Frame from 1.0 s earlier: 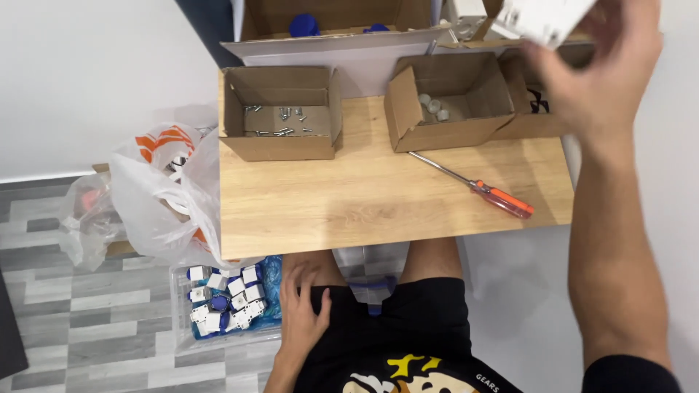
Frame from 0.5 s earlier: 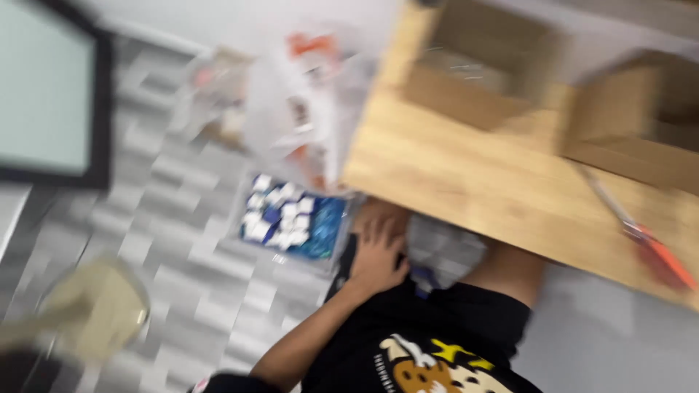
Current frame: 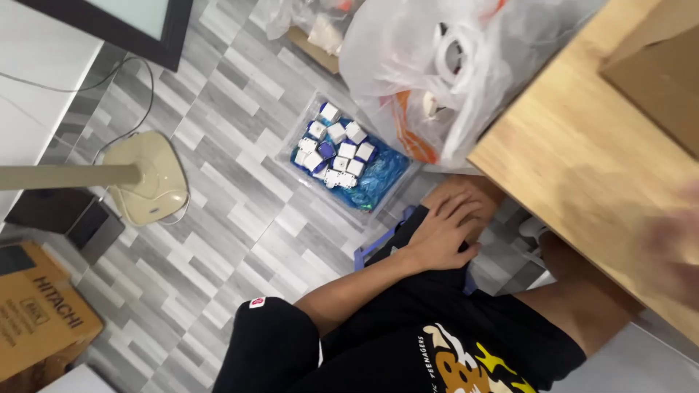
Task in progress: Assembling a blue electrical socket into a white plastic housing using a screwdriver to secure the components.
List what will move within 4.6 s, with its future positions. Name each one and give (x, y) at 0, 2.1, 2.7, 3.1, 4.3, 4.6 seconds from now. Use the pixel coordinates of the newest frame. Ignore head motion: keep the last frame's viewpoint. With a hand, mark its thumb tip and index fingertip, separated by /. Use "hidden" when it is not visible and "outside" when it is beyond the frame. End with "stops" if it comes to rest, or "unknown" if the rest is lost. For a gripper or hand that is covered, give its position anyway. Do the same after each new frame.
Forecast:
white housing with blue socket: hidden hidden hidden hidden (691, 323) (692, 300)
round translucent plastic plug: hidden hidden hidden hidden (685, 314) (689, 288)
left hand: (480, 246)/(481, 223) (365, 144)/(359, 130) (358, 141)/(350, 129) (353, 151)/(342, 141) (659, 337)/outside (686, 302)/outside
right hand: (607, 233)/(620, 223) (436, 206)/(433, 185) unknown

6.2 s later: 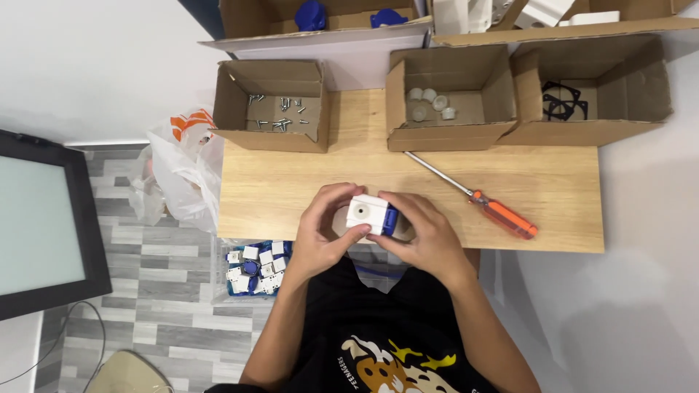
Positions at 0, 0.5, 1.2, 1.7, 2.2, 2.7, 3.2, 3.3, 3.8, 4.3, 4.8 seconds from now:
white housing with blue socket: (371, 215) (378, 219) (369, 212) (345, 203) stops
round translucent plastic plug: (362, 211) (394, 153) hidden hidden hidden hidden hidden hidden hidden hidden hidden
orange-handled screwdriver: (476, 198) (476, 198) (476, 198) (474, 201) (501, 265) (476, 262) (474, 254) (472, 256) stops
left hand: (373, 229)/(357, 191) (403, 162)/(398, 132) (387, 233)/(386, 196) (370, 226)/(358, 190) (369, 223)/(355, 190) (366, 225)/(355, 190) stops
right hand: (377, 237)/(382, 195) (377, 236)/(384, 196) (389, 242)/(398, 196) (485, 218)/(493, 208) (527, 283)/(543, 277) (499, 277)/(512, 270) (507, 260)/(509, 253) (509, 260)/(504, 253) (492, 275)/(502, 266) (500, 263)/(501, 255) (504, 257)/(495, 246)

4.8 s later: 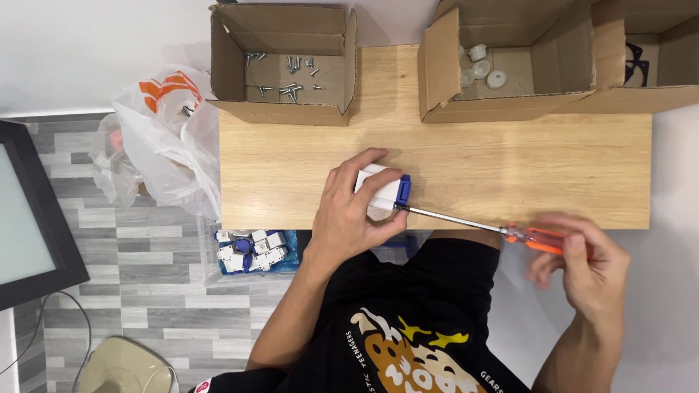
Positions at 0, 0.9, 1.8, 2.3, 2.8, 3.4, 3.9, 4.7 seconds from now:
orange-handled screwdriver: (510, 233) (513, 232) (517, 233) (516, 231) (517, 233) (516, 234) (519, 232) (481, 237)
left hand: (403, 209)/(396, 172) (405, 208)/(397, 172) (404, 208)/(397, 172) (403, 207)/(396, 172) (404, 208)/(396, 173) (403, 208)/(396, 173) (402, 208)/(396, 173) (384, 244)/(394, 202)
right hand: (563, 238)/(545, 224) (560, 236)/(551, 238) (549, 255)/(563, 243) (561, 236)/(553, 234) (564, 252)/(568, 228) (552, 265)/(565, 247) (559, 263)/(565, 247) (513, 256)/(521, 250)

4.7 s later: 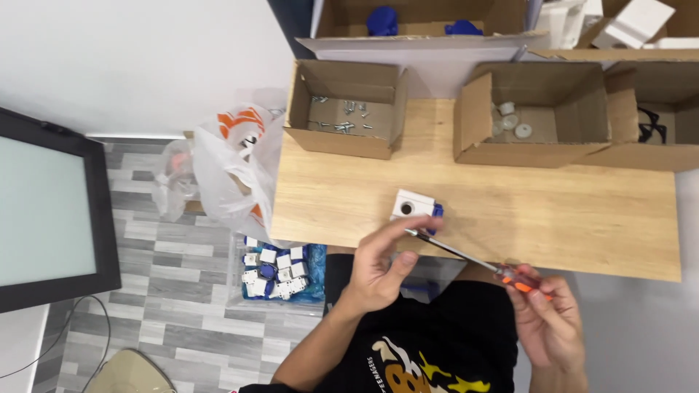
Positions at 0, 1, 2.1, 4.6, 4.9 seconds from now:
orange-handled screwdriver: (503, 273) (563, 293) (547, 347) (514, 284) (513, 281)
left hand: (414, 252)/(425, 217) (330, 221)/(344, 219) (428, 289)/(418, 291) (356, 165)/(368, 154) (444, 251)/(421, 193)
right hand: (535, 296)/(543, 291) (585, 319)/(581, 305) (544, 373)/(539, 345) (516, 308)/(512, 282) (522, 297)/(521, 267)

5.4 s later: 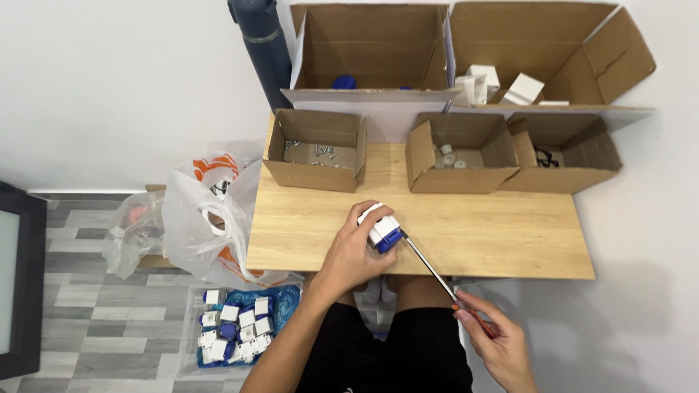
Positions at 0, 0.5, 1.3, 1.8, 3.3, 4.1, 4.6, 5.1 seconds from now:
orange-handled screwdriver: (457, 302) (448, 313) (441, 324) (437, 322) (471, 301) stops
left hand: (395, 249)/(392, 214) (390, 252)/(391, 223) (388, 254)/(385, 235) (386, 253)/(387, 234) (399, 249)/(387, 223) stops
right hand: (462, 317)/(458, 295) (456, 326)/(452, 304) (449, 336)/(444, 313) (445, 332)/(433, 315) (481, 329)/(490, 316) (480, 333)/(499, 299) (486, 326)/(499, 311) (491, 321)/(492, 305)

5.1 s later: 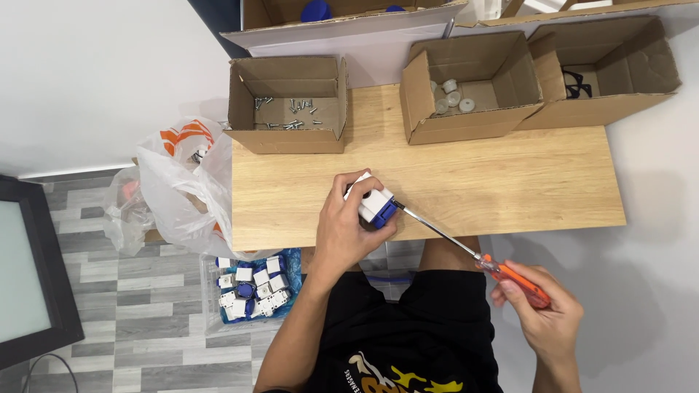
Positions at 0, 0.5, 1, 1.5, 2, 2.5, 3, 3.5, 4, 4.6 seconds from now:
orange-handled screwdriver: (484, 261) (479, 260) (486, 255) (487, 257) (482, 259) (481, 258) (503, 250) (490, 254) stops
right hand: (505, 282)/(506, 265) (517, 275)/(496, 270) (524, 283)/(520, 259) (509, 287)/(519, 273) (515, 279)/(508, 268) (520, 272)/(503, 261) (537, 275)/(535, 261) (523, 277)/(522, 263) (520, 278)/(519, 261) (510, 282)/(517, 265)

